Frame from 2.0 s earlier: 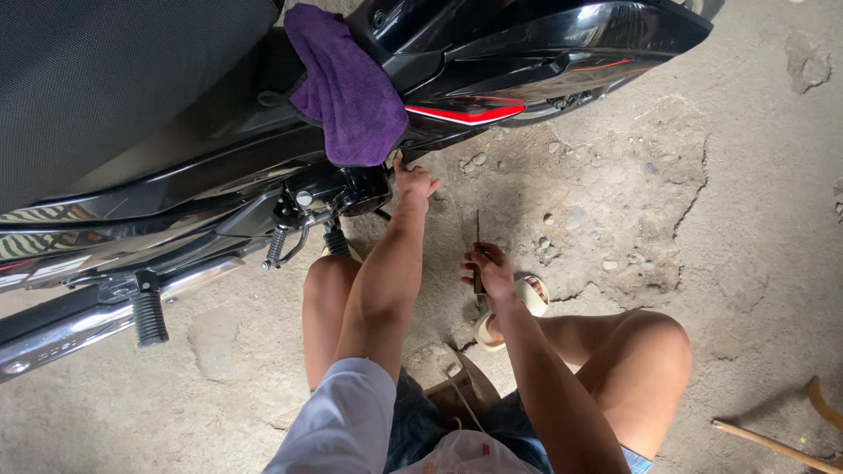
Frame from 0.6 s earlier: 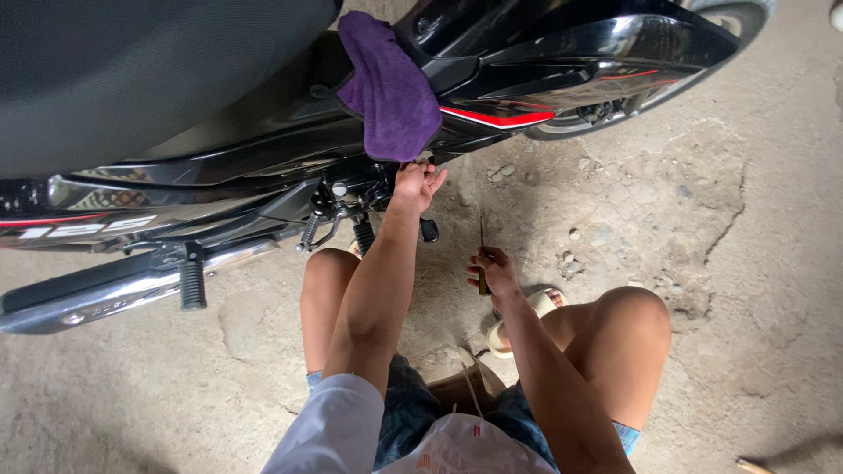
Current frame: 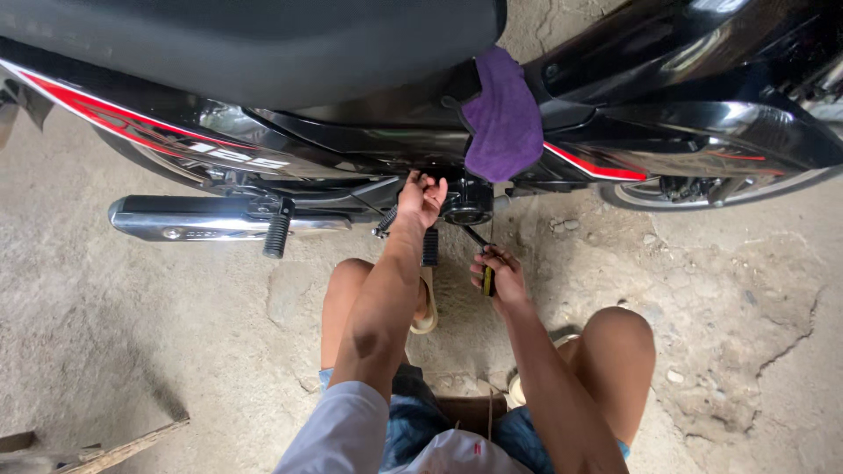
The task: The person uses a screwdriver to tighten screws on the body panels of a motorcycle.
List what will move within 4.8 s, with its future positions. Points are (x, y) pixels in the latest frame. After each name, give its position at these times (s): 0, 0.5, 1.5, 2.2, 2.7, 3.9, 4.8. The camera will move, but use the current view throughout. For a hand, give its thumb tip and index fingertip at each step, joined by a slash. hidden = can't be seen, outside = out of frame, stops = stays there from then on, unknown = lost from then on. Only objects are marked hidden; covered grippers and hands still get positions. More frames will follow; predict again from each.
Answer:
screwdriver with yellow and black handle: (489, 270) (493, 267) (492, 272) (506, 289) (476, 294) outside (205, 372)
left hand: (426, 175)/(423, 168) (435, 180)/(426, 166) (508, 166)/(504, 163) (436, 259)/(444, 262) (407, 287)/(412, 297) outside (44, 454)/(39, 449)
right hand: (488, 256)/(487, 249) (491, 254)/(490, 247) (489, 254)/(488, 249) (502, 273)/(499, 270) (467, 285)/(467, 279) outside (189, 368)/(184, 368)

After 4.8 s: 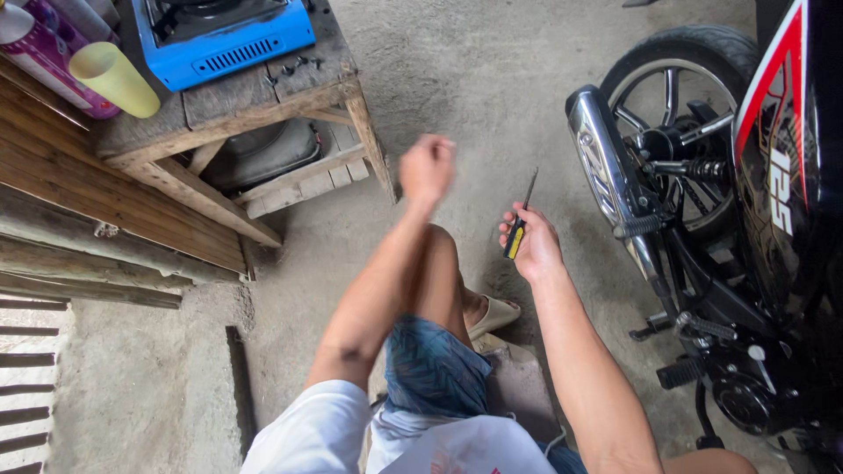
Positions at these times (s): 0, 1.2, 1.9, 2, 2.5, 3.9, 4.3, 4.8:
screwdriver with yellow and black handle: (520, 224) outside outside outside outside outside (731, 472) (727, 451)
left hand: (446, 148)/(446, 143) outside (697, 458)/(693, 450) (675, 453)/(671, 440) outside/(688, 459) (720, 473)/(712, 460) (732, 473)/(722, 459) (729, 470)/(720, 457)
right hand: (522, 211)/(517, 206) outside outside outside outside outside outside/(746, 466) outside/(754, 459)

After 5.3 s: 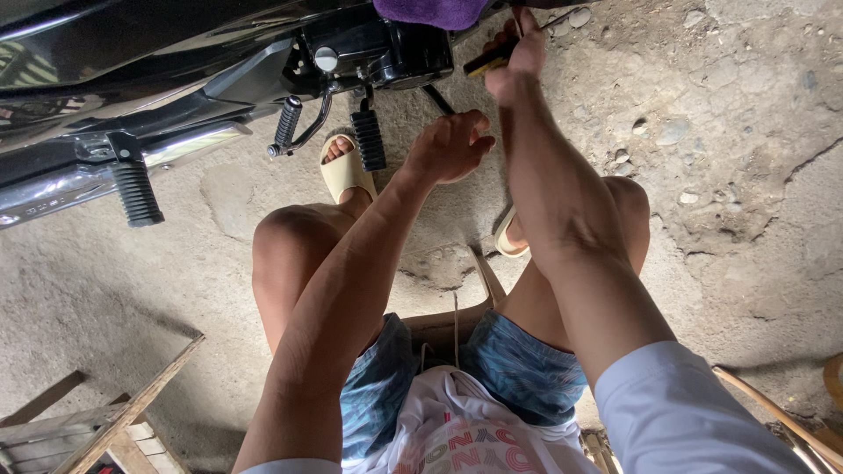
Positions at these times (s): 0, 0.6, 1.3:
right hand: (523, 10)/(507, 16) (532, 0)/(525, 3) (522, 2)/(512, 13)

